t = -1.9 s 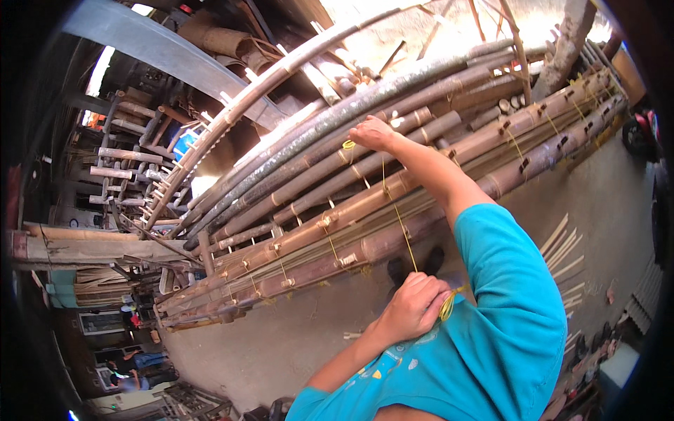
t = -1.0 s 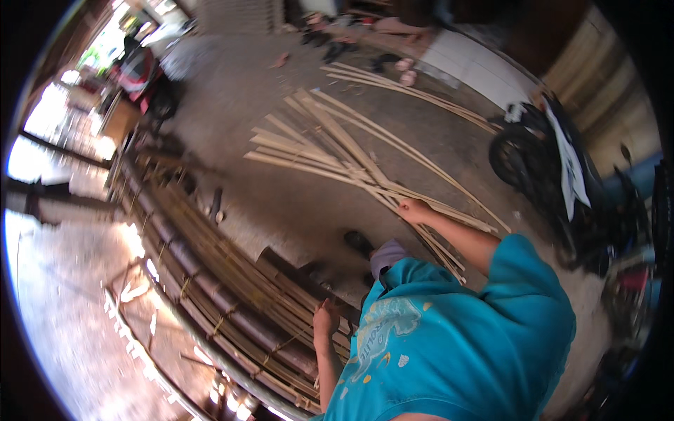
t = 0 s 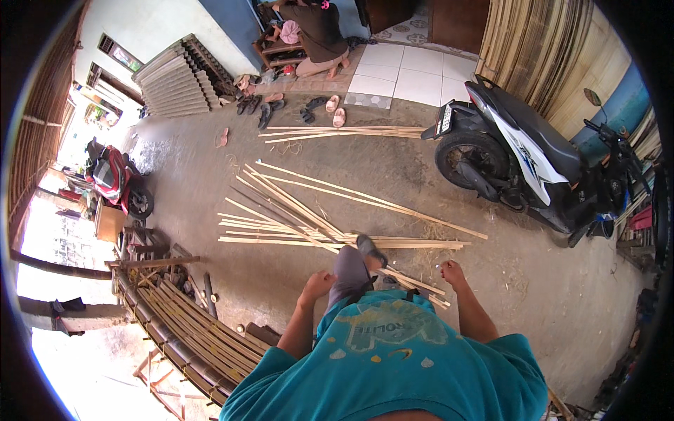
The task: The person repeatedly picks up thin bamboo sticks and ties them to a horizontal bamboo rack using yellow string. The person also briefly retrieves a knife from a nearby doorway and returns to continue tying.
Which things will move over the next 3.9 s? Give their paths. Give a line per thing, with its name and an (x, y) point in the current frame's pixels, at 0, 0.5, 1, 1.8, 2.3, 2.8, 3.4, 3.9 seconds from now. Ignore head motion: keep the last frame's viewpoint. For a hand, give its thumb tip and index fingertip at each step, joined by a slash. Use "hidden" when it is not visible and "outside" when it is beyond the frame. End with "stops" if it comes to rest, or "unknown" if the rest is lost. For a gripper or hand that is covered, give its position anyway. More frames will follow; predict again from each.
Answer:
left hand: (333, 278)/(329, 279) (332, 239)/(331, 244) (325, 135)/(328, 137) (371, 60)/(371, 63) (414, 47)/(411, 51) (451, 39)/(451, 42) (458, 41)/(460, 43) (448, 42)/(450, 44)
right hand: (441, 264)/(441, 268) (428, 237)/(429, 243) (429, 147)/(430, 150) (461, 90)/(473, 95) (453, 57)/(456, 65) (459, 52)/(461, 57) (484, 76)/(489, 77) (462, 49)/(463, 50)

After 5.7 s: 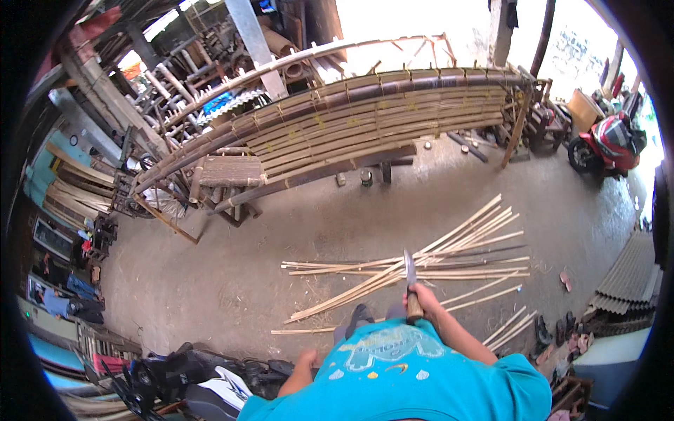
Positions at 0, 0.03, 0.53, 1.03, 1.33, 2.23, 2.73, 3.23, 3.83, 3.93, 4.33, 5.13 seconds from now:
knife with wooden handle: (412, 284) (409, 273) (384, 173) (369, 91) (369, 92) (364, 91) (374, 102) (400, 114) (412, 161) (414, 169) (404, 182) hidden
left hand: (311, 343)/(313, 348) (306, 334)/(307, 338) (303, 191)/(303, 191) (302, 95)/(300, 91) (310, 94)/(310, 93) (319, 83)/(319, 83) (349, 80)/(349, 81) (274, 74)/(267, 72) (377, 133)/(379, 134) (375, 140)/(373, 143) (366, 176)/(354, 178) (370, 171)/(361, 175)
right hand: (410, 284)/(407, 286) (407, 276)/(405, 278) (379, 178)/(381, 179) (367, 92)/(369, 94) (367, 93)/(369, 95) (363, 94)/(363, 97) (370, 105)/(371, 107) (393, 117)/(397, 120) (411, 162)/(411, 170) (412, 170)/(411, 177) (403, 190)/(405, 190) (418, 230)/(420, 235)

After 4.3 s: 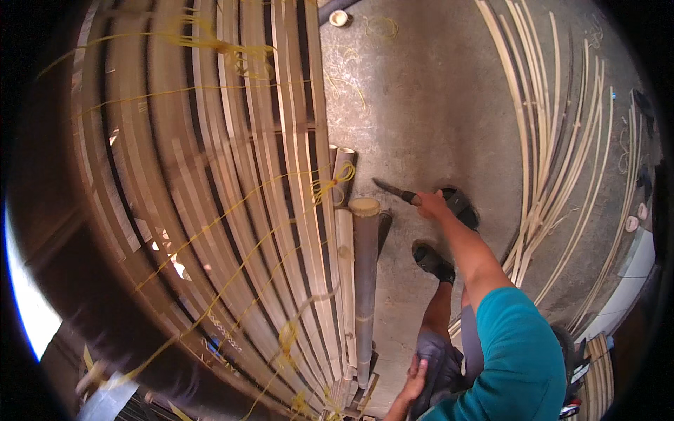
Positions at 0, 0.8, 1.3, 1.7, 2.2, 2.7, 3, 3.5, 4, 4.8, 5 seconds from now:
yellow string bundle: hidden hidden hidden hidden (261, 416) (209, 399) (222, 391) hidden hidden hidden hidden
left hand: (427, 361)/(414, 354) (417, 348)/(410, 340) (371, 419)/(365, 400) outside/(254, 420) (264, 417)/(266, 408) (220, 408)/(223, 401) (229, 402)/(228, 390) outside/(280, 418) outside/(282, 420) outside/(296, 418) (299, 418)/(297, 412)
right hand: (421, 207)/(419, 197) (510, 233)/(515, 230) (472, 297)/(475, 302) outside outside/(244, 414) outside outside outside outside outside outside

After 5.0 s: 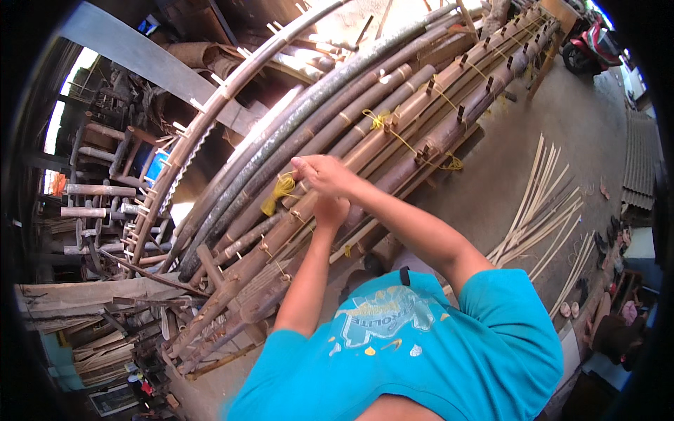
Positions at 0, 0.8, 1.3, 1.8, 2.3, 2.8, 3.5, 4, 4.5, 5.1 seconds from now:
yellow string bundle: (279, 192) (336, 138) hidden hidden hidden hidden hidden hidden hidden hidden
yellow string bundle: hidden hidden (326, 195) (345, 290) (311, 280) hidden hidden hidden hidden hidden
yellow string bundle: hidden hidden hidden hidden hidden hidden (341, 319) (324, 285) hidden hidden
left hand: (344, 191)/(339, 188) (318, 148)/(318, 148) (310, 231)/(303, 227) (303, 225)/(304, 226) (283, 184)/(284, 183) (281, 262)/(279, 256) (271, 256)/(275, 254) (270, 214)/(263, 216) (449, 270)/(447, 261) (468, 297)/(470, 285)
right hand: (305, 160)/(313, 170) (351, 250)/(357, 247) (307, 229)/(301, 241) (302, 257)/(316, 261) (324, 281)/(333, 279) (294, 263)/(289, 269) (282, 306)/(296, 305) (344, 271)/(339, 283) (440, 260)/(436, 264) (476, 264)/(478, 269)

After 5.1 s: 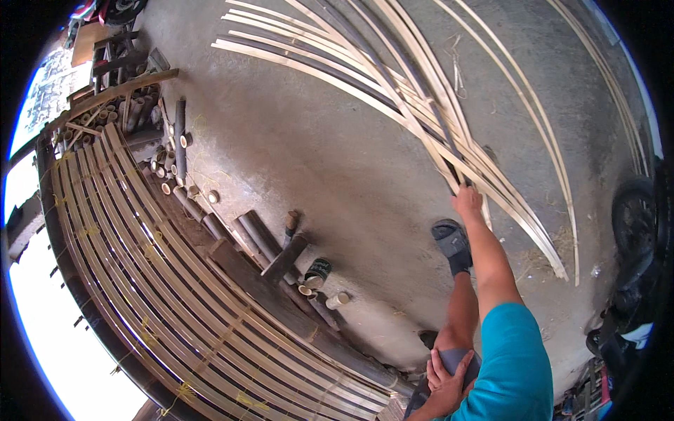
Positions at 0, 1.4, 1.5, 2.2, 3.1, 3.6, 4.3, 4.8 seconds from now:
thin bamboo strip: (419, 128) outside outside (85, 352) (29, 235) (36, 263) stops
yellow string bundle: hidden hidden hidden hidden hidden hidden (31, 211) (36, 179)
left hand: (480, 374)/(469, 351) outside outside (153, 418)/(158, 414) (50, 225)/(51, 224) (50, 215)/(53, 216) (45, 219)/(49, 218) (60, 222)/(65, 227)
right hand: (456, 193)/(464, 186) outside outside (86, 314)/(96, 312) (41, 181)/(46, 179) (37, 188)/(39, 194) (30, 213)/(33, 200) (39, 176)/(42, 176)

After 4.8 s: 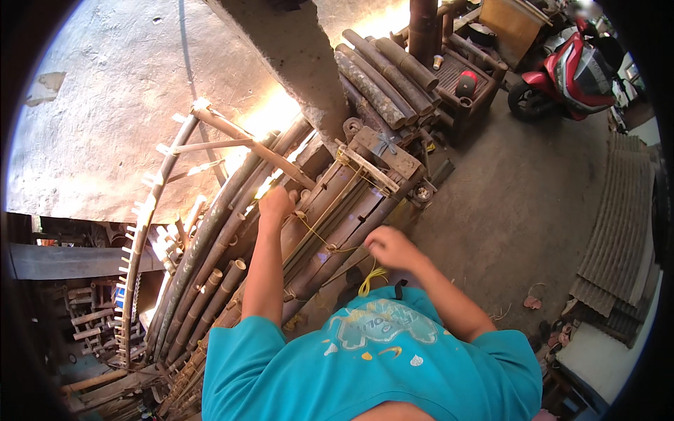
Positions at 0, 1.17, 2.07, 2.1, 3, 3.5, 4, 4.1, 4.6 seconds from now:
yellow string bundle: hidden (315, 232) (321, 134) (326, 136) (342, 140) stops
yellow string bundle: hidden hidden (401, 246) (379, 254) hidden hidden hidden hidden hidden
yellow string bundle: hidden hidden hidden hidden (244, 297) (253, 231) hidden hidden hidden
yellow string bundle: hidden hidden hidden hidden (228, 262) (290, 318) hidden hidden hidden
yellow string bundle: hidden hidden hidden hidden hidden hidden hidden (264, 308) (253, 365)
left hand: (296, 191)/(289, 195) (356, 182)/(357, 182) (315, 145)/(313, 149) (313, 149)/(311, 152) (273, 273)/(275, 268) (242, 235)/(248, 236) (250, 307)/(246, 300) (254, 307)/(248, 300) (245, 306)/(248, 302)
right hand: (374, 247)/(372, 245) (318, 173)/(327, 162) (386, 233)/(393, 233) (387, 233)/(393, 232) (235, 260)/(247, 265) (294, 319)/(302, 321) (276, 323)/(269, 323) (232, 330)/(229, 328) (255, 349)/(265, 346)

